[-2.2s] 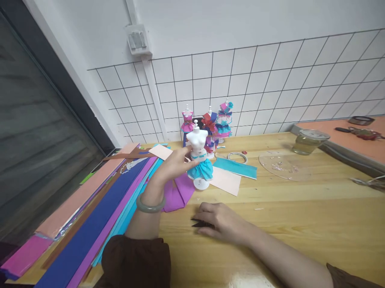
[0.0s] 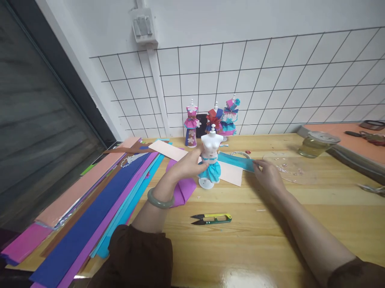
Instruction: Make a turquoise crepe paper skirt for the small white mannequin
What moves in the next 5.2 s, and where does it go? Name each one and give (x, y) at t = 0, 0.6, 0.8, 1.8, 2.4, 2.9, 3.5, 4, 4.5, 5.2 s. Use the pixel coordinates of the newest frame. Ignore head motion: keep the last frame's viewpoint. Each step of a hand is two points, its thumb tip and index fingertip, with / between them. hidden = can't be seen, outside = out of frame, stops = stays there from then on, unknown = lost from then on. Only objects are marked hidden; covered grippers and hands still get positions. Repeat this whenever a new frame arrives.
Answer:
turquoise crepe paper rectangle: (236, 162) (251, 163) (246, 168) (245, 184) (225, 169) (229, 186) (243, 189) (230, 198) stops
wide purple crepe paper sheet: (183, 189) (183, 189) (183, 189) (183, 189) (183, 189) (183, 189) (183, 189) (183, 189) (183, 189) (167, 185)
left hand: (211, 163)/(215, 153) (189, 132)/(189, 123) (178, 131)/(182, 124) (234, 186)/(240, 178) (209, 161)/(204, 166) (222, 181)/(211, 183) (249, 244)/(237, 234) (167, 173)/(165, 171) (169, 178)/(167, 180) (158, 163)/(157, 167)
right hand: (254, 165)/(250, 164) (264, 157)/(267, 148) (257, 162)/(256, 152) (261, 170)/(248, 159) (246, 168)/(239, 164) (242, 180)/(237, 178) (249, 182)/(248, 180) (228, 186)/(227, 188) (207, 229)/(199, 221) (206, 223)/(199, 216)

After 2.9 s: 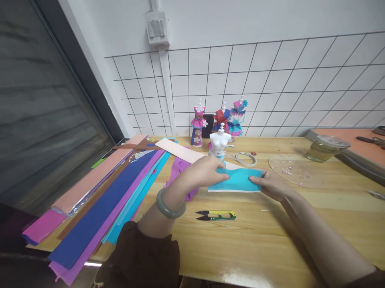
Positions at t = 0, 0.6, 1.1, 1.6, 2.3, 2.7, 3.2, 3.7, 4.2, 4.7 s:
turquoise crepe paper rectangle: (237, 180) (248, 187) (237, 192) (245, 187) stops
wide purple crepe paper sheet: (181, 172) (181, 172) (181, 172) (181, 172) (175, 180) (172, 177) (205, 193) (202, 208) (192, 198) (216, 204)
narrow purple crepe paper scrap: hidden hidden hidden hidden hidden hidden (167, 179) (165, 183) (150, 169) (149, 166)
left hand: (229, 177)/(218, 179) (254, 237)/(241, 229) (173, 170)/(171, 167) (175, 175)/(172, 177) (166, 159)/(164, 162) (173, 163)/(174, 155) (210, 192)/(212, 182) (207, 206)/(212, 200) (137, 157)/(136, 156) (167, 164)/(161, 170)
right hand: (248, 178)/(243, 177) (254, 182)/(252, 180) (234, 184)/(232, 186) (212, 224)/(204, 216) (211, 219)/(204, 212) (206, 209)/(197, 195) (199, 211)/(195, 208) unknown

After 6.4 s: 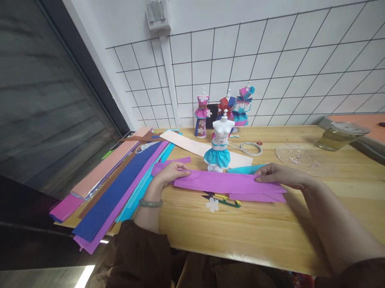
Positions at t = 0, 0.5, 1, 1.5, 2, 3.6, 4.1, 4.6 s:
wide purple crepe paper sheet: (229, 184) (229, 183) (224, 183) (227, 182) (227, 182) (225, 183) (228, 183) (236, 187)
yellow and black thread snips: (221, 199) (221, 199) (221, 199) (221, 199) (221, 199) hidden (300, 188) (301, 188)
small pale paper flower: (212, 205) (212, 205) (212, 205) (212, 205) (214, 193) (170, 163) stops
left hand: (193, 173)/(190, 173) (191, 171)/(189, 173) (193, 171)/(191, 170) (193, 169)/(191, 168) (205, 178)/(205, 174) (213, 197)/(213, 180) (208, 187)/(210, 187) (207, 182)/(208, 183)
right hand: (257, 181)/(257, 185) (257, 181)/(261, 185) (241, 183)/(241, 184) (213, 202)/(215, 207) (217, 191)/(220, 198) unknown

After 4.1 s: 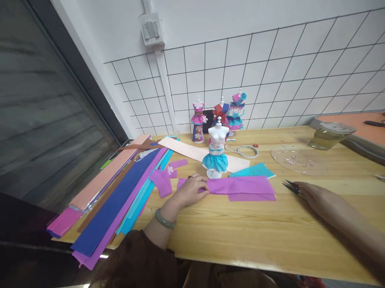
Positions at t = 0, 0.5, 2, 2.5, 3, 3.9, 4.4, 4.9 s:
wide purple crepe paper sheet: (227, 187) (235, 191) (238, 202) (240, 200) (240, 200) (238, 201) (238, 200) (243, 191)
yellow and black thread snips: (296, 189) (307, 194) stops
left hand: (208, 192)/(210, 193) (207, 187)/(208, 189) (201, 188)/(204, 179) (193, 177)/(197, 171) (215, 195)/(213, 195) (200, 182)/(197, 176) (197, 182)/(194, 182) (197, 177)/(200, 173)
right hand: (298, 192)/(293, 191) (275, 185)/(273, 179) (271, 193)/(263, 187) (273, 193)/(271, 193) (275, 210)/(265, 200) (271, 191)/(269, 186) (268, 191)/(268, 191) unknown

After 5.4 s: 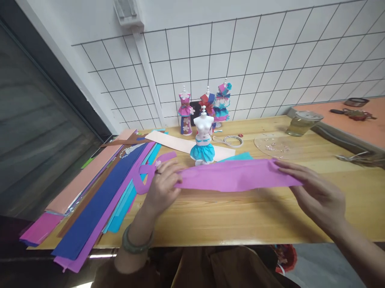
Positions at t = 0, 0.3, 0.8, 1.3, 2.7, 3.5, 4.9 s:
wide purple crepe paper sheet: (235, 176) (224, 189) (219, 193) (218, 184) stops
left hand: (175, 183)/(183, 184) (178, 205)/(189, 202) (175, 208)/(187, 197) (176, 198)/(183, 197) (178, 183)/(175, 180) (177, 183)/(171, 171) (177, 182)/(174, 174)
right hand: (288, 182)/(276, 170) (274, 202)/(262, 189) (271, 203)/(256, 191) (269, 195)/(258, 188) (256, 181)/(255, 172) (257, 182)/(254, 172) (258, 182)/(252, 174)

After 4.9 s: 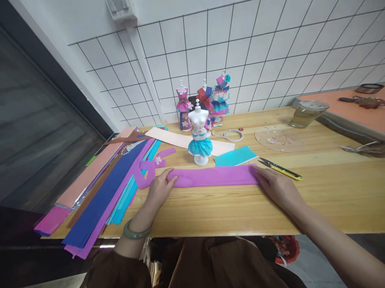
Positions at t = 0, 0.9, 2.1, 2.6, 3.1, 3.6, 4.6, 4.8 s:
left hand: (176, 177)/(173, 169) (177, 179)/(175, 171) (176, 178)/(175, 172) (174, 178)/(174, 171) (217, 203)/(211, 179) (222, 210)/(217, 184) (194, 203)/(188, 182) (184, 201)/(179, 182)
right hand: (257, 176)/(251, 168) (256, 176)/(250, 168) (257, 177)/(251, 170) (256, 178)/(251, 173) (256, 178)/(251, 172) (247, 181)/(243, 170) (244, 200)/(249, 180) (244, 200)/(249, 181)

